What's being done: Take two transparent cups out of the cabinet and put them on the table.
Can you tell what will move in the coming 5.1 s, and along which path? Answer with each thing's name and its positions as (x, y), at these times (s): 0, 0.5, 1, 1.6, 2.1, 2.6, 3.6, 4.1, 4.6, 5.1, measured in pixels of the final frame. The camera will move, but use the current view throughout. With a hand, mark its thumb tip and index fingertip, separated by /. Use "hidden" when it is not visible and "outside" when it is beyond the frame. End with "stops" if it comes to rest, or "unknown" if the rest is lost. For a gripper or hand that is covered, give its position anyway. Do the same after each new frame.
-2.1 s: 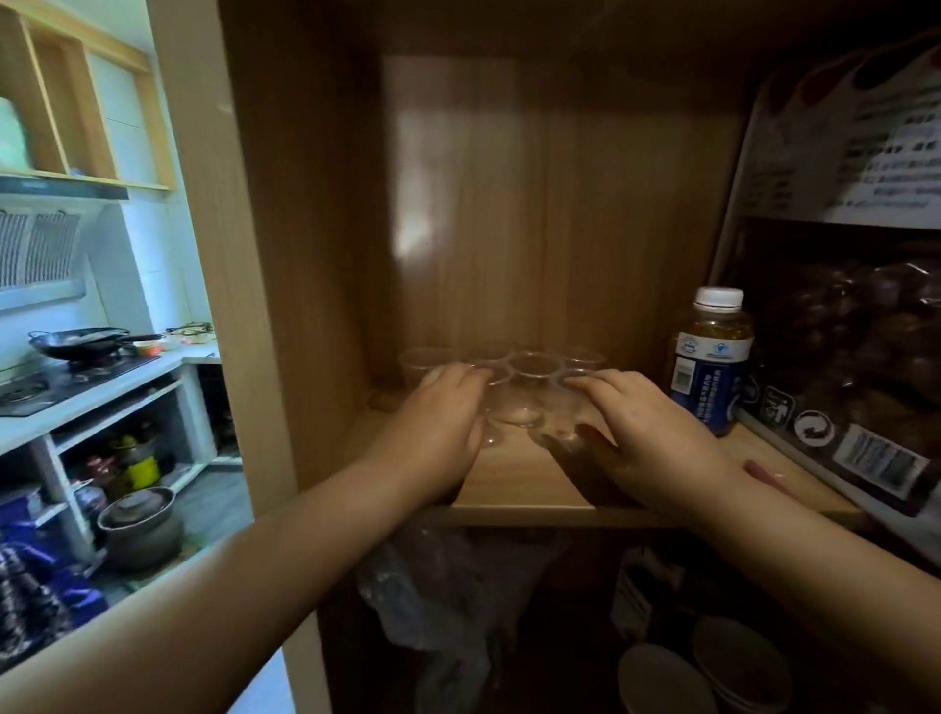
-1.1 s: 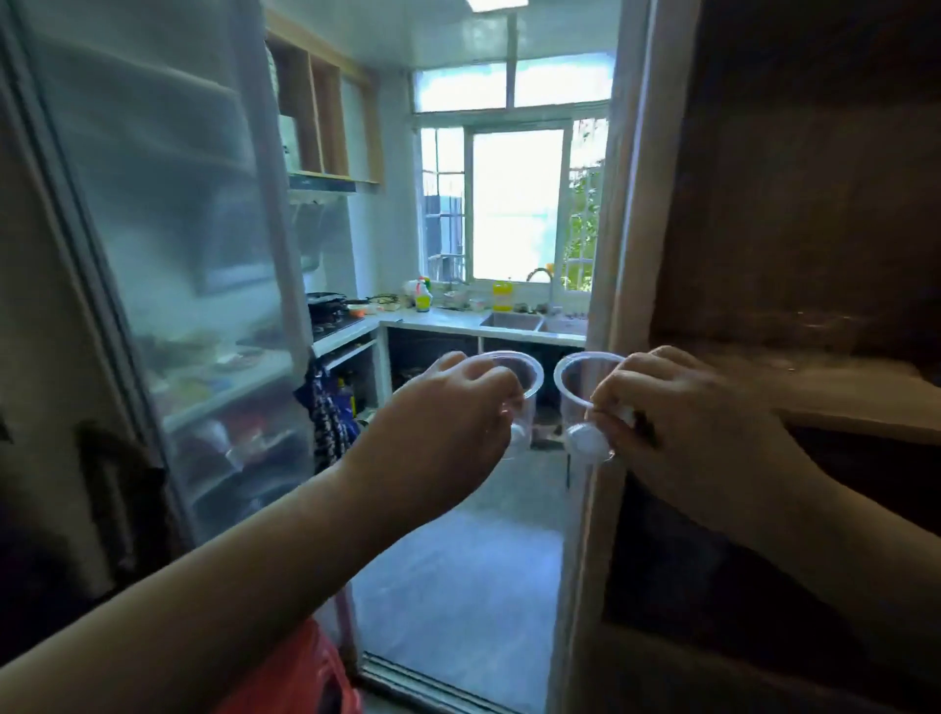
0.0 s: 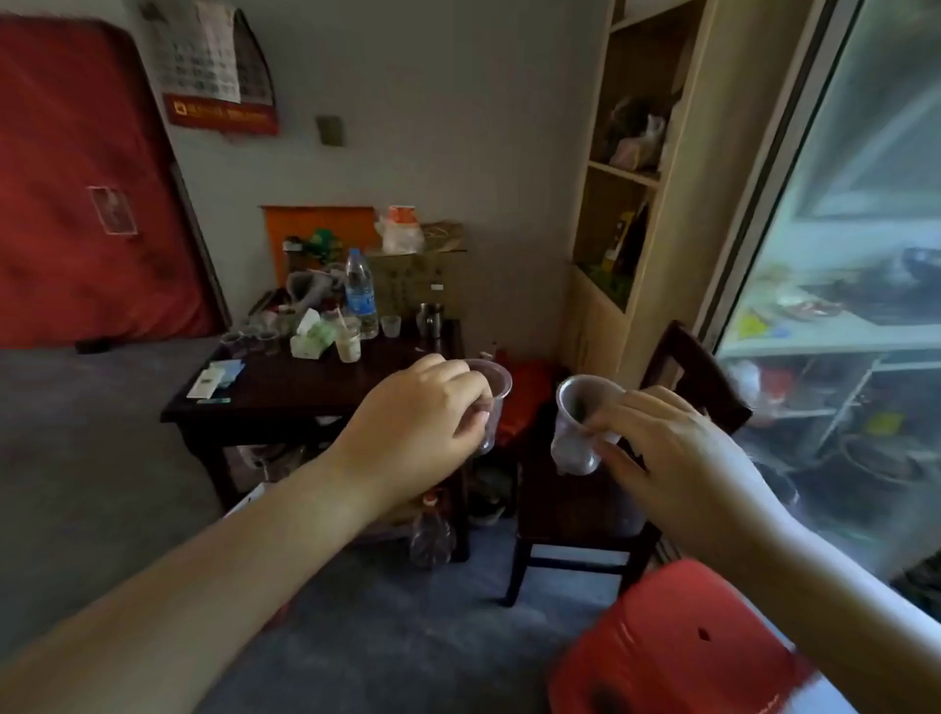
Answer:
transparent plastic cup: (487, 402) (418, 359) (353, 312) (388, 302) (401, 325) (403, 342) (379, 292) (356, 245) hidden hidden
transparent plastic cup: (584, 424) (483, 351) (388, 309) (412, 294) (421, 316) (425, 335) (397, 288) (371, 244) hidden hidden
left hand: (482, 408)/(479, 414) (417, 359)/(418, 362) (351, 313)/(350, 314) (389, 301)/(391, 301) (405, 319)/(407, 323) (405, 338)/(406, 340) (427, 274)/(435, 265) (456, 235)/(486, 226) (451, 417)/(602, 405) unknown
right hand: (599, 451)/(582, 440) (496, 364)/(485, 364) (390, 314)/(387, 316) (416, 300)/(412, 299) (424, 321)/(420, 319) (429, 343)/(424, 341) (441, 281)/(449, 277) (471, 249)/(494, 240) (449, 455)/(582, 473) unknown

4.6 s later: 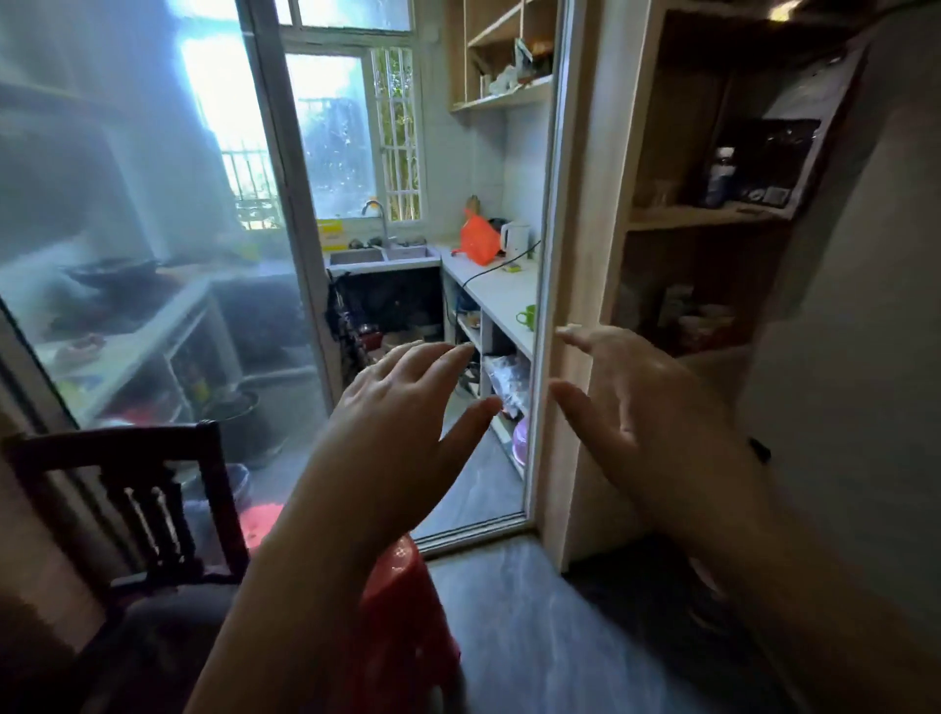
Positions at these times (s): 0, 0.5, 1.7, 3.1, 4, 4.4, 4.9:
transparent plastic cup: hidden hidden (685, 171) (678, 191) (631, 213) (497, 270) (325, 454)
transparent plastic cup: hidden hidden (695, 169) (688, 188) (649, 205) (520, 259) (337, 409)
left hand: (503, 395)/(477, 336) (620, 272)/(603, 243) (702, 194)/(693, 176) (682, 189)/(683, 185) (635, 212)/(630, 216) (503, 275)/(500, 281) (327, 455)/(326, 467)
right hand: (549, 381)/(552, 330) (670, 270)/(679, 237) (722, 196)/(723, 178) (690, 191)/(689, 188) (652, 208)/(655, 211) (524, 261)/(526, 264) (352, 405)/(328, 407)

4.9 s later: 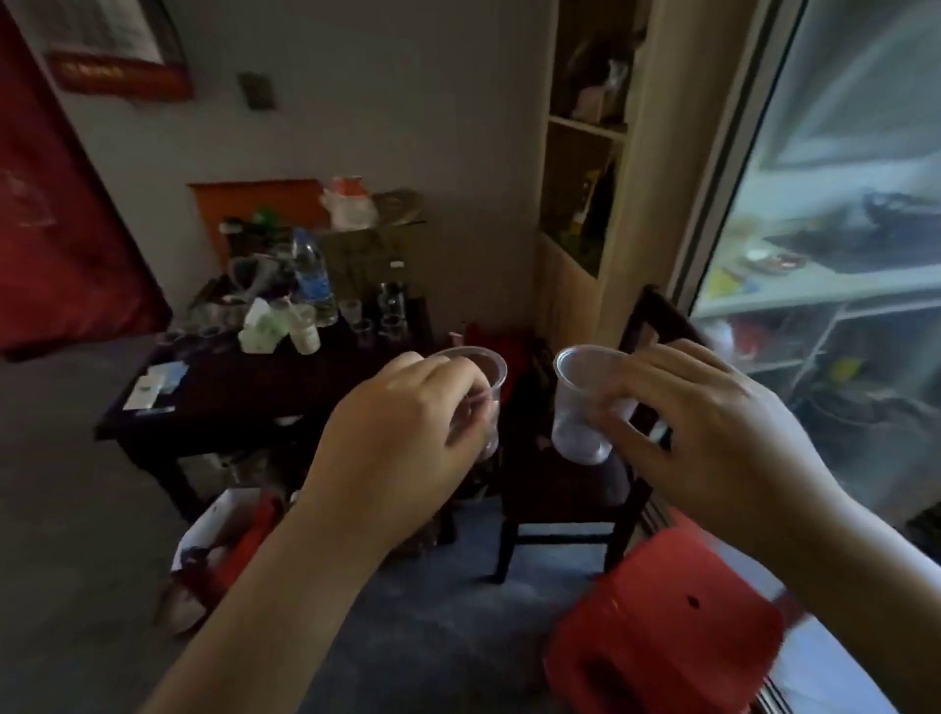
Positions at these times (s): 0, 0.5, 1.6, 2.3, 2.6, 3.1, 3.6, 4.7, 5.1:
transparent plastic cup: (472, 397) (376, 303) (356, 301) (366, 329) (367, 332) (367, 329) (365, 304) hidden hidden
transparent plastic cup: (588, 403) (432, 309) (384, 300) (396, 325) (394, 329) (390, 324) (380, 302) hidden hidden
left hand: (487, 405)/(477, 412) (385, 311)/(379, 315) (359, 313)/(362, 313) (365, 343)/(372, 338) (366, 347)/(373, 341) (369, 347)/(375, 336) (373, 303)/(373, 294) (633, 447)/(828, 430) unknown
right hand: (596, 415)/(593, 396) (438, 316)/(439, 315) (391, 314)/(386, 311) (403, 340)/(397, 335) (399, 343)/(394, 338) (396, 336)/(393, 332) (400, 301)/(402, 295) (744, 581)/outside unknown

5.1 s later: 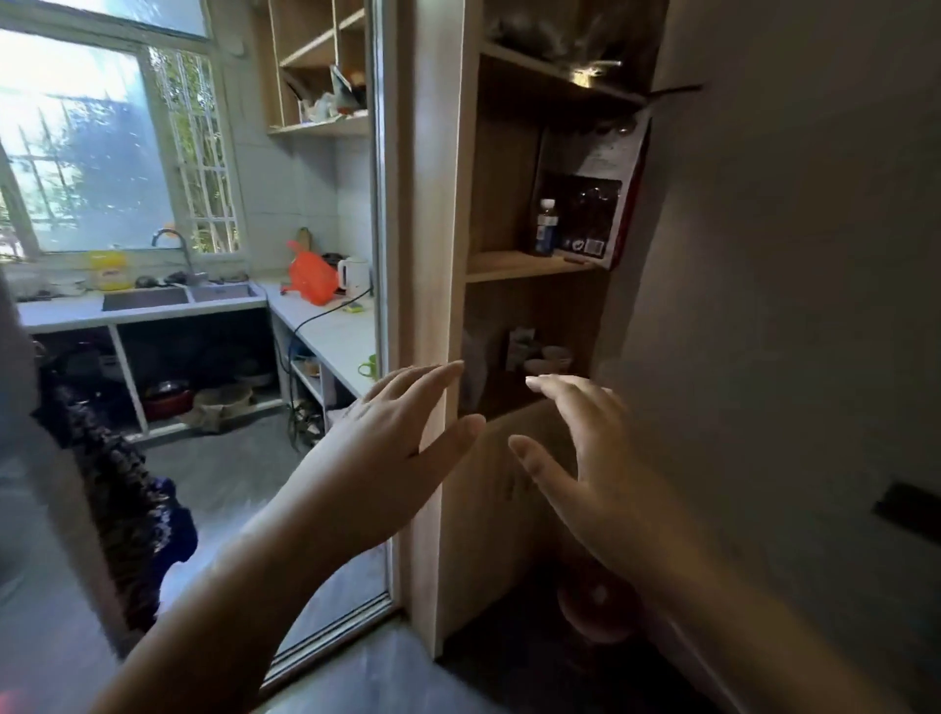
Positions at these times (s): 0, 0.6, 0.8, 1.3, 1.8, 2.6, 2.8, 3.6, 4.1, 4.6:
transparent plastic cup: hidden hidden hidden hidden (470, 232) (475, 236) (487, 234) (472, 254) (279, 430) hidden
transparent plastic cup: hidden hidden (470, 242) (470, 242) (470, 242) (474, 242) (485, 240) (477, 256) (299, 400) outside
left hand: (485, 420)/(473, 347) (502, 283)/(493, 254) (509, 271)/(500, 244) (518, 238)/(502, 213) (487, 236)/(471, 220) (480, 238)/(484, 241) (492, 237)/(495, 241) (484, 259)/(478, 269) (316, 422)/(315, 435) outside
right hand: (509, 436)/(519, 371) (523, 286)/(525, 261) (529, 270)/(528, 252) (523, 239)/(515, 222) (484, 237)/(472, 223) (488, 236)/(484, 241) (499, 237)/(496, 239) (494, 250)/(494, 254) (330, 394)/(332, 391) outside

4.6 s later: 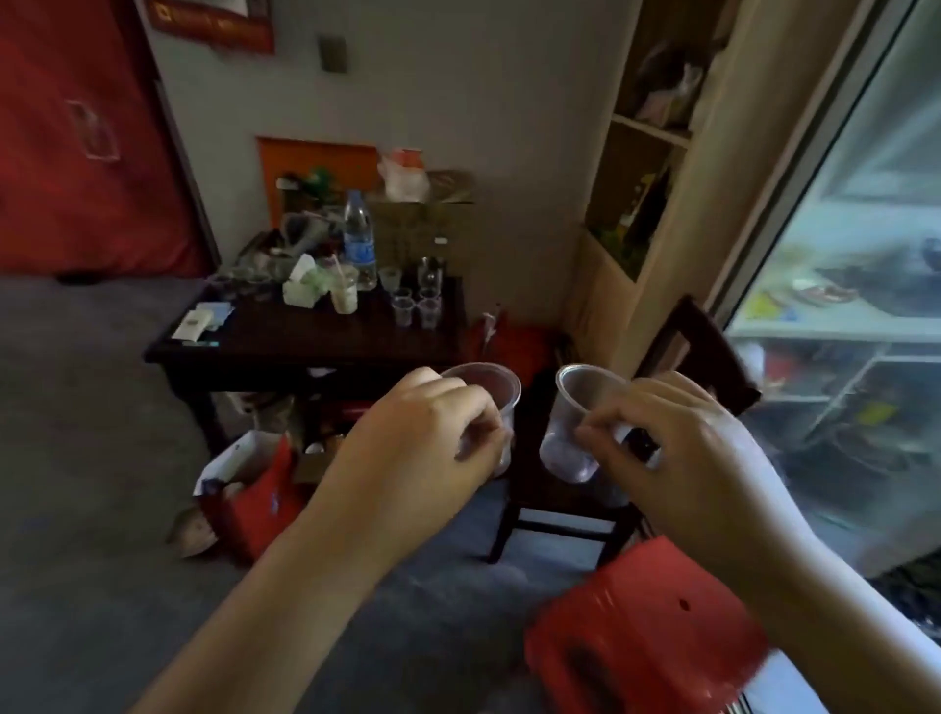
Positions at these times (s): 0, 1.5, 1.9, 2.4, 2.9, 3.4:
transparent plastic cup: (484, 412) (374, 280) (399, 302) (405, 317) (406, 317) (406, 305)
transparent plastic cup: (579, 423) (418, 289) (434, 304) (433, 318) stops
left hand: (506, 432)/(489, 445) (381, 284)/(379, 288) (407, 310)/(404, 310) (409, 326)/(409, 325) (410, 325)/(412, 321) (409, 314)/(410, 305)
right hand: (580, 440)/(584, 438) (415, 295)/(414, 297) (435, 308)/(430, 310) (438, 329)/(431, 324) (435, 326)/(429, 320) (434, 319)/(428, 314)

